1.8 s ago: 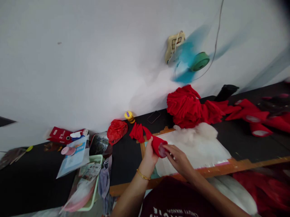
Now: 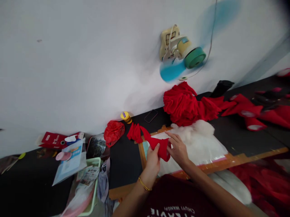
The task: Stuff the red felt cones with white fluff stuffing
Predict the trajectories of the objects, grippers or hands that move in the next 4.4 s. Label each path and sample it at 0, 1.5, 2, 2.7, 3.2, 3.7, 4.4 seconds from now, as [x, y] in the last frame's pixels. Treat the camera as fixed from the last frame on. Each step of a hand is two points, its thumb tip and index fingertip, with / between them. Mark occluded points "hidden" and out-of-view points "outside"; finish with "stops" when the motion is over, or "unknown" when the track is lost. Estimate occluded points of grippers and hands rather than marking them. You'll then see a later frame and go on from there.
red felt cone: [161, 147] [150, 150] [151, 147] [146, 146] [146, 144] [146, 146] [159, 159]
left hand: [160, 143]/[158, 140] [146, 141]/[148, 145] [154, 147]/[151, 140] [142, 143]/[145, 137] [146, 146]/[144, 138] [140, 141]/[143, 141] [155, 149]/[157, 151]
right hand: [169, 144]/[167, 147] [161, 151]/[158, 150] [159, 161]/[151, 157] [164, 155]/[162, 150] [152, 151]/[149, 148] [162, 150]/[156, 148] [176, 126]/[175, 126]

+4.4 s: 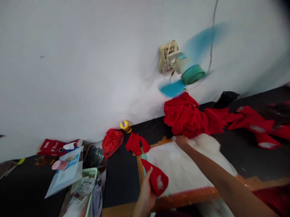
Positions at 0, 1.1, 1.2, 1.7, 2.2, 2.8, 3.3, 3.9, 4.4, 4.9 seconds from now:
red felt cone: [156, 178] [151, 157] [149, 158] [147, 168] [147, 170] [151, 168] [150, 171] [150, 172] [153, 166] [154, 167]
small tuft of white fluff: [175, 139] [156, 155] [156, 156] hidden hidden hidden hidden hidden hidden hidden
left hand: [153, 167]/[155, 169] [149, 157]/[152, 153] [149, 158]/[152, 153] [146, 161]/[149, 159] [146, 161]/[149, 162] [150, 163]/[153, 160] [148, 163]/[151, 162] [147, 160]/[152, 163] [154, 161]/[157, 157] [154, 162]/[155, 157]
right hand: [178, 138]/[177, 138] [161, 162]/[154, 154] [160, 165]/[153, 154] [152, 174]/[149, 177] [154, 178]/[151, 179] [159, 173]/[154, 172] [158, 177]/[150, 169] [162, 180]/[151, 172] [157, 179]/[154, 173] [163, 171]/[160, 161]

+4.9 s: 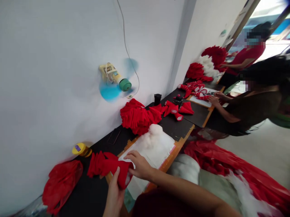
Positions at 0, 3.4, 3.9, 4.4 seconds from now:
red felt cone: [121, 171] [118, 180] [118, 180] [112, 192]
right hand: [129, 169]/[124, 162] [128, 188]/[123, 180] [127, 189]/[122, 180] [124, 189]/[119, 182]

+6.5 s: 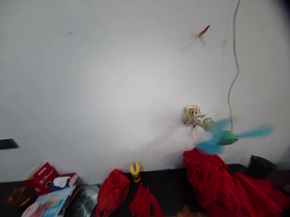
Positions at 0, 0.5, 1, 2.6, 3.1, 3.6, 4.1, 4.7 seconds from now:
red felt cone: [156, 206] [156, 206] [156, 206] [156, 206] [156, 206] [156, 206] [158, 210] outside

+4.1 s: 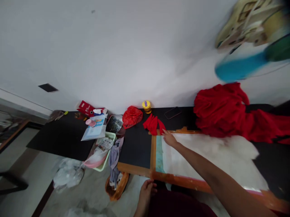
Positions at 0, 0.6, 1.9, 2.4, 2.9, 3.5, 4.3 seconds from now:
red felt cone: [162, 127] [162, 151] [172, 151] stops
wad of white fluff: hidden hidden [195, 145] [198, 151] [196, 152] [173, 155] hidden
left hand: [155, 181]/[153, 181] [161, 150]/[159, 142] [192, 154]/[189, 141] [194, 149]/[196, 150] [194, 155]/[192, 155] [177, 156]/[175, 156] unknown
right hand: [164, 137]/[161, 134] [161, 148]/[161, 145] [203, 144]/[200, 146] [207, 156]/[197, 145] [207, 155]/[198, 149] [184, 165]/[184, 148] [179, 175]/[175, 171]

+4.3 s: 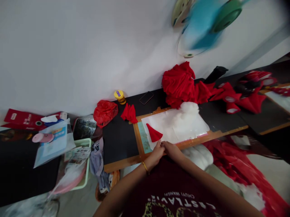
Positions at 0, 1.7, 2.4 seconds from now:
red felt cone: [154, 134] [169, 121] [152, 124]
right hand: [164, 148]/[161, 147] [172, 123]/[170, 121] [156, 124]/[151, 125]

